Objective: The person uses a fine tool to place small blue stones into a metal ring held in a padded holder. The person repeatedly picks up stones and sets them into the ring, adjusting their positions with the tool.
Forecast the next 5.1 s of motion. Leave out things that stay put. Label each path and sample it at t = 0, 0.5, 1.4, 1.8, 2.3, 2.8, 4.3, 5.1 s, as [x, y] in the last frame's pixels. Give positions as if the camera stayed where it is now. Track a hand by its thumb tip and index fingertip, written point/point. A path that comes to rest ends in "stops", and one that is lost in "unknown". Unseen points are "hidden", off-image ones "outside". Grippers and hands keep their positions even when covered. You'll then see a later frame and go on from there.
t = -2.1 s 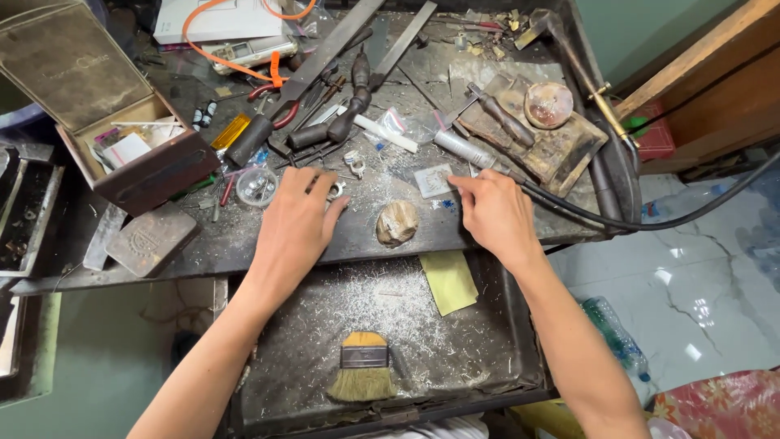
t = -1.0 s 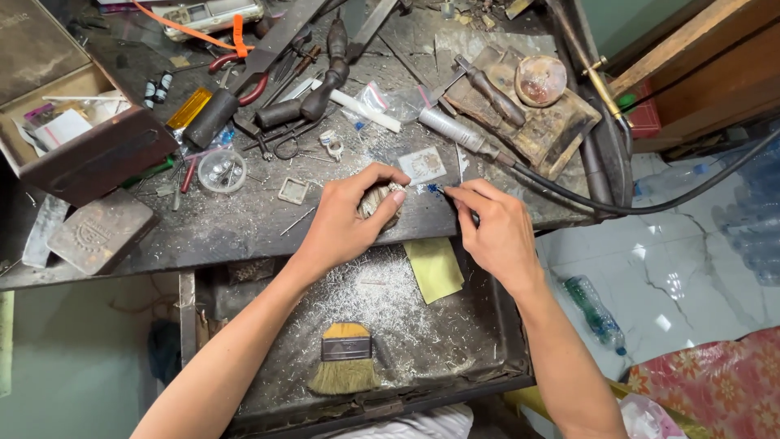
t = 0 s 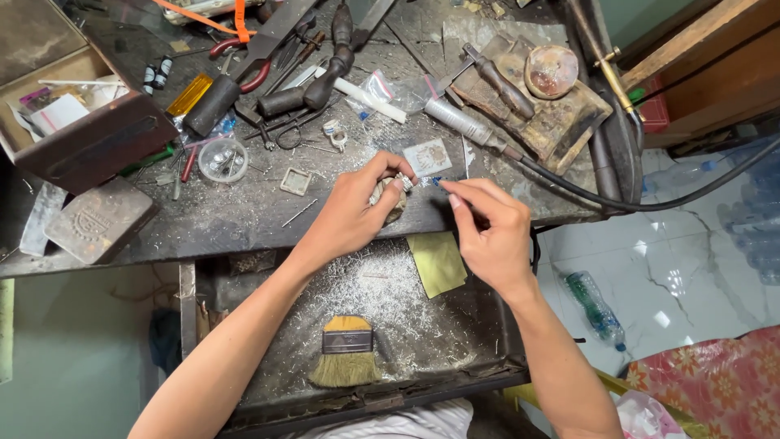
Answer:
fine stone-setting tool: [446, 189] [423, 199] [425, 203] [425, 202] [426, 202] [426, 205] [462, 169] [453, 186]
left hand: [396, 187]/[413, 177] [394, 185]/[409, 175] [393, 182]/[408, 175] [394, 183]/[409, 175] [393, 183]/[408, 175] [403, 194]/[409, 179] [403, 205]/[408, 182] [403, 202]/[409, 181]
right hand: [455, 193]/[440, 185] [432, 201]/[409, 190] [432, 201]/[411, 189] [431, 201]/[410, 191] [431, 202]/[410, 191] [429, 201]/[409, 199] [473, 177]/[457, 164] [469, 193]/[453, 186]

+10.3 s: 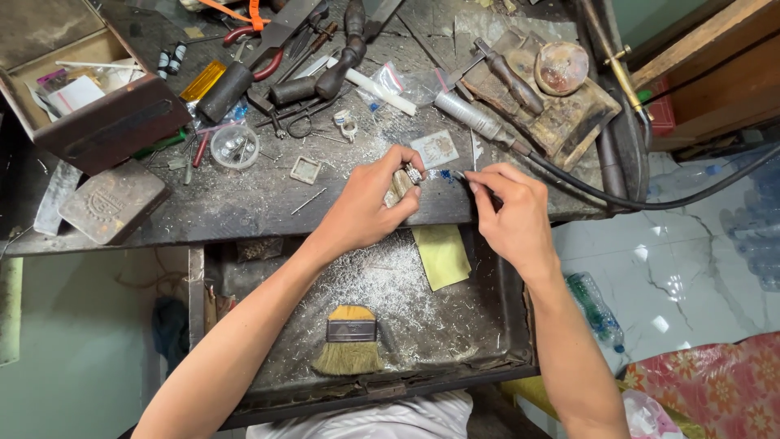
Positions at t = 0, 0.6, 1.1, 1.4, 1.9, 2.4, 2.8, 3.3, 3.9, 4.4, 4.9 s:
fine stone-setting tool: [464, 178] [462, 179] [459, 180] [459, 181] [453, 187] [435, 195] [434, 195] [433, 196] [434, 200] [465, 167] [461, 173]
right hand: [475, 183]/[464, 177] [469, 165]/[448, 157] [474, 187]/[459, 180] [472, 186]/[459, 181] [458, 191]/[444, 183] [439, 193]/[421, 186] [438, 194]/[421, 187] [439, 195]/[421, 186] [438, 197]/[419, 190] [476, 172]/[461, 163] [473, 167]/[448, 155]

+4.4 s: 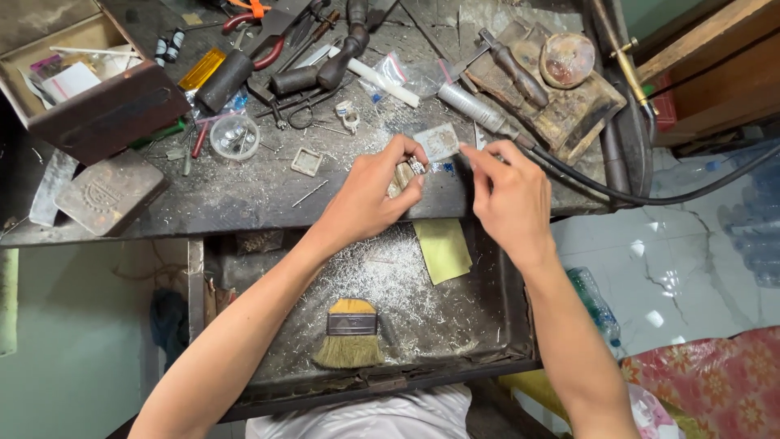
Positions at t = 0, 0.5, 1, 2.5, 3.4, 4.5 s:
right hand: [480, 164]/[464, 154] [476, 159]/[451, 146] [474, 181]/[459, 171] [475, 177]/[462, 171] stops

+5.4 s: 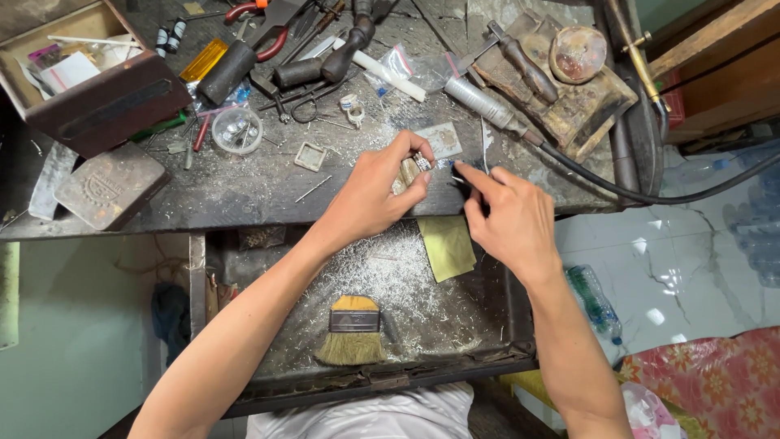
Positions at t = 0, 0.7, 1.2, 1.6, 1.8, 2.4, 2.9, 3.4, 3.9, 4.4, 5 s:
fine stone-setting tool: [461, 182] [473, 170] [469, 173] [465, 175] [463, 177] [456, 188] [455, 188] [455, 187] [457, 186] [445, 187] [443, 186]
right hand: [477, 196]/[459, 172] [466, 171]/[472, 171] [470, 150]/[451, 142] [477, 162]/[451, 147] [475, 186]/[453, 169] [470, 196]/[456, 188] [471, 195]/[457, 188] [472, 194]/[458, 189] [460, 183]/[444, 171] [451, 186]/[431, 174] [451, 186]/[432, 174]

